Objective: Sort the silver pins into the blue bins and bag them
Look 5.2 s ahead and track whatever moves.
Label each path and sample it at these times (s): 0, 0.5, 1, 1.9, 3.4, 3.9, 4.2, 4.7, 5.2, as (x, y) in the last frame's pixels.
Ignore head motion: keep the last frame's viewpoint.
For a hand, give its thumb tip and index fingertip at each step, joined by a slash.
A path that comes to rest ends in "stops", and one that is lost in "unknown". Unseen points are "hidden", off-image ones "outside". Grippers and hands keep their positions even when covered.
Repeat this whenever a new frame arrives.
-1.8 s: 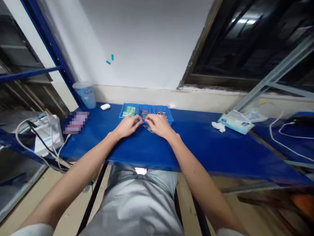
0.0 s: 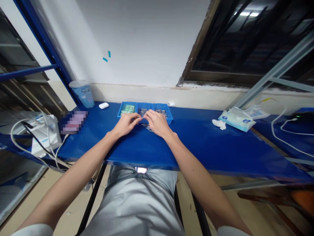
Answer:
silver pin: (143, 118) (163, 102) hidden hidden hidden hidden hidden hidden hidden
silver pin: hidden hidden hidden (142, 117) (147, 113) (172, 102) hidden hidden hidden
left hand: (142, 119)/(142, 121) (143, 126)/(144, 125) (142, 126)/(142, 126) (142, 120)/(142, 120) (141, 116)/(139, 119) (144, 128)/(145, 127) (142, 127)/(142, 127) (140, 118)/(140, 117) (142, 120)/(142, 121)
right hand: (145, 116)/(144, 119) (167, 102)/(165, 102) (150, 112)/(147, 114) (144, 117)/(143, 121) (151, 112)/(150, 115) (170, 102)/(168, 100) (150, 113)/(148, 115) (145, 119)/(143, 120) (146, 117)/(142, 114)

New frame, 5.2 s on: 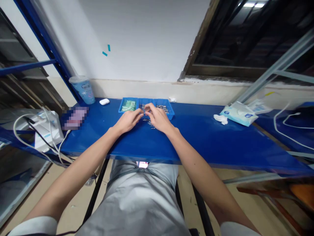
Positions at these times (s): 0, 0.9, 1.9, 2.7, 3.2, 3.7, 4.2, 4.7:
silver pin: (144, 113) (143, 113) (143, 112) (155, 104) hidden hidden hidden hidden
left hand: (143, 115)/(143, 117) (142, 114)/(142, 118) (142, 113)/(142, 117) (143, 122)/(143, 122) (141, 115)/(141, 115) stops
right hand: (147, 113)/(143, 109) (146, 112)/(142, 114) (145, 111)/(145, 114) (155, 105)/(152, 105) (146, 114)/(145, 116) (143, 114)/(144, 117) (142, 116)/(142, 117) (145, 113)/(143, 117)

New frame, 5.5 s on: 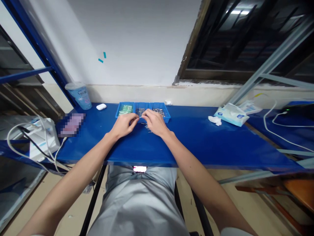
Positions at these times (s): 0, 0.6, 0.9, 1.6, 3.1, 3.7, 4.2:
silver pin: (140, 117) (150, 107) (166, 99) hidden hidden hidden hidden
left hand: (138, 119)/(139, 122) (140, 120)/(140, 122) (144, 128)/(143, 126) (139, 122)/(140, 122) (138, 121)/(140, 121) stops
right hand: (143, 116)/(142, 119) (153, 105)/(150, 110) (166, 100)/(163, 99) (145, 115)/(143, 117) (140, 118)/(140, 121) (141, 119)/(142, 123) (140, 121)/(138, 118)

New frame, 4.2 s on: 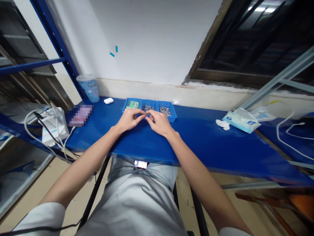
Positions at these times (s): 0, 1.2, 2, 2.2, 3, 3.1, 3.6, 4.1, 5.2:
silver pin: (146, 115) (172, 99) hidden hidden hidden hidden hidden hidden hidden
left hand: (145, 117)/(145, 117) (147, 122)/(149, 121) (146, 119)/(145, 119) (145, 120)/(145, 118) (144, 120)/(145, 119) (145, 119)/(145, 119) (147, 117)/(146, 120) (144, 113)/(143, 116) (148, 123)/(147, 124)
right hand: (146, 119)/(144, 116) (175, 101)/(172, 103) (148, 118)/(146, 117) (149, 117)/(147, 118) (147, 119)/(144, 118) (147, 118)/(145, 119) (148, 115)/(150, 121) (154, 111)/(153, 115) (150, 115)/(149, 119)

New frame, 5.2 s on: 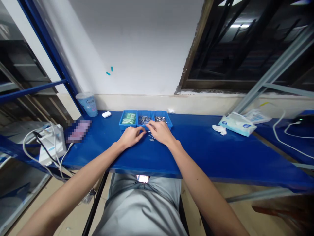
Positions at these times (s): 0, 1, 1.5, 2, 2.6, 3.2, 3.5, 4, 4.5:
silver pin: (148, 132) (142, 128) (143, 127) (143, 126) (143, 124) hidden hidden hidden hidden
silver pin: hidden hidden hidden hidden hidden hidden hidden (148, 134) (146, 127)
left hand: (145, 132)/(144, 134) (142, 130)/(142, 131) (142, 126)/(142, 127) (143, 126)/(142, 128) (141, 125)/(141, 127) (145, 133)/(149, 131) (145, 136)/(150, 131) (145, 133)/(145, 133) (143, 129)/(143, 128)
right hand: (147, 125)/(146, 128) (142, 128)/(145, 132) (144, 128)/(141, 127) (145, 126)/(143, 128) (145, 125)/(144, 127) (167, 112)/(164, 114) (158, 116)/(158, 120) (155, 118)/(154, 123) (148, 124)/(148, 127)

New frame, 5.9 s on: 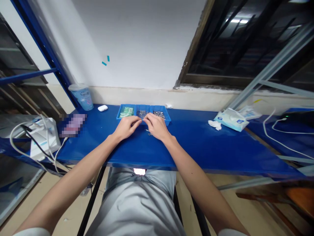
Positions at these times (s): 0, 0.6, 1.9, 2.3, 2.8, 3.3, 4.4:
silver pin: (143, 119) (153, 112) hidden hidden hidden hidden hidden
silver pin: hidden hidden hidden hidden hidden (146, 128) (142, 119)
left hand: (141, 121)/(141, 124) (141, 122)/(141, 126) (144, 129)/(143, 127) (143, 128)/(142, 128) (144, 128)/(143, 126) (143, 127)/(143, 128) (142, 123)/(142, 125)
right hand: (145, 119)/(144, 123) (157, 112)/(154, 116) (146, 120)/(147, 124) (147, 118)/(148, 123) (148, 120)/(147, 122) (150, 126)/(148, 128) (143, 119)/(146, 126)

